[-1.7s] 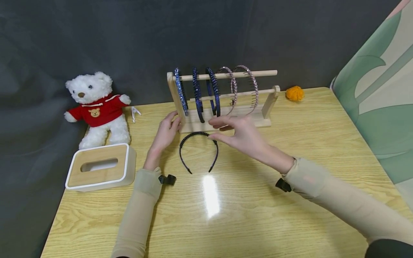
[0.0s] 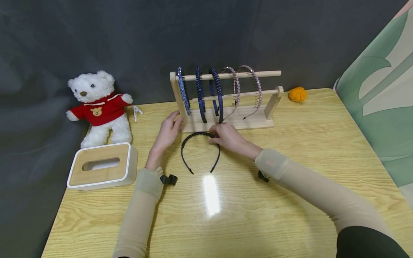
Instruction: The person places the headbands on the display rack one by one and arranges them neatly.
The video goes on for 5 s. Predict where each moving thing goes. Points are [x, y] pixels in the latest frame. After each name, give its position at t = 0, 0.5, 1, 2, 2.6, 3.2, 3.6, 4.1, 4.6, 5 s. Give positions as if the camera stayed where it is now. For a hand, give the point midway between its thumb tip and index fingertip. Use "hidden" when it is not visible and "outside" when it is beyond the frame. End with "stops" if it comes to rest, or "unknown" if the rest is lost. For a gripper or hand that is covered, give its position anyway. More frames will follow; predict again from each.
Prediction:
dark toothed headband: [200, 134] [200, 135] [203, 135] [209, 136] [216, 138] [227, 138] [239, 136] [253, 131] [278, 119] [303, 99]
right hand: [213, 138] [214, 138] [217, 139] [225, 140] [232, 143] [244, 143] [256, 146] [272, 145] [298, 136] [320, 123]

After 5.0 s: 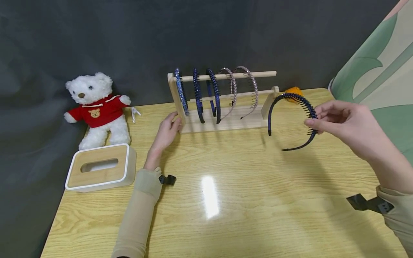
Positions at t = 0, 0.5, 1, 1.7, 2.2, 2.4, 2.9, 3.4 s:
dark toothed headband: [297, 98] [312, 71] [309, 57] [289, 46] [274, 45] [271, 49] [263, 59] hidden
right hand: [315, 122] [326, 100] [320, 87] [297, 75] [284, 75] [281, 76] [272, 83] unknown

